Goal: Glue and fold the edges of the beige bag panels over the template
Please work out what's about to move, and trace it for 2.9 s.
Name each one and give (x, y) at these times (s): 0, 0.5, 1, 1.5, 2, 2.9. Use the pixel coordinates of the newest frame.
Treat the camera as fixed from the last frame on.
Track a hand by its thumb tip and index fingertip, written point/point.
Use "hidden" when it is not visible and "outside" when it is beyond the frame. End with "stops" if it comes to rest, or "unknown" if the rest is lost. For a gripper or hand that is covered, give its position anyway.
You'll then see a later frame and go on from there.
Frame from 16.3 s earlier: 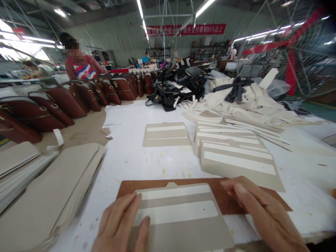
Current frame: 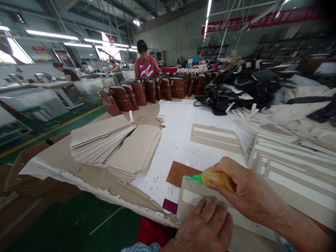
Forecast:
yellow glue bottle with green nozzle: (216, 179) (214, 175) (211, 174) (211, 174) (216, 173) (243, 179)
left hand: (230, 232)/(230, 217) (230, 233)/(229, 215) (233, 240)/(228, 215) (231, 237)/(228, 215) (230, 237)/(229, 215) outside/(229, 215)
right hand: (208, 179)/(213, 179) (207, 174)/(211, 176) (205, 174)/(209, 174) (206, 174)/(209, 173) (210, 175)/(213, 174) (230, 180)/(239, 183)

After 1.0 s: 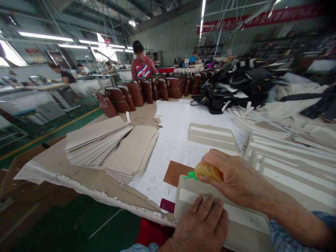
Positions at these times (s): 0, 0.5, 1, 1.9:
yellow glue bottle with green nozzle: (207, 172) (207, 173) (212, 172) (237, 176)
left hand: (230, 237)/(225, 213) (228, 234)/(225, 213) (227, 234)/(225, 212) (235, 249)/(226, 212)
right hand: (201, 173)/(205, 173) (202, 173)/(205, 172) (206, 173)/(209, 172) (225, 178)/(234, 180)

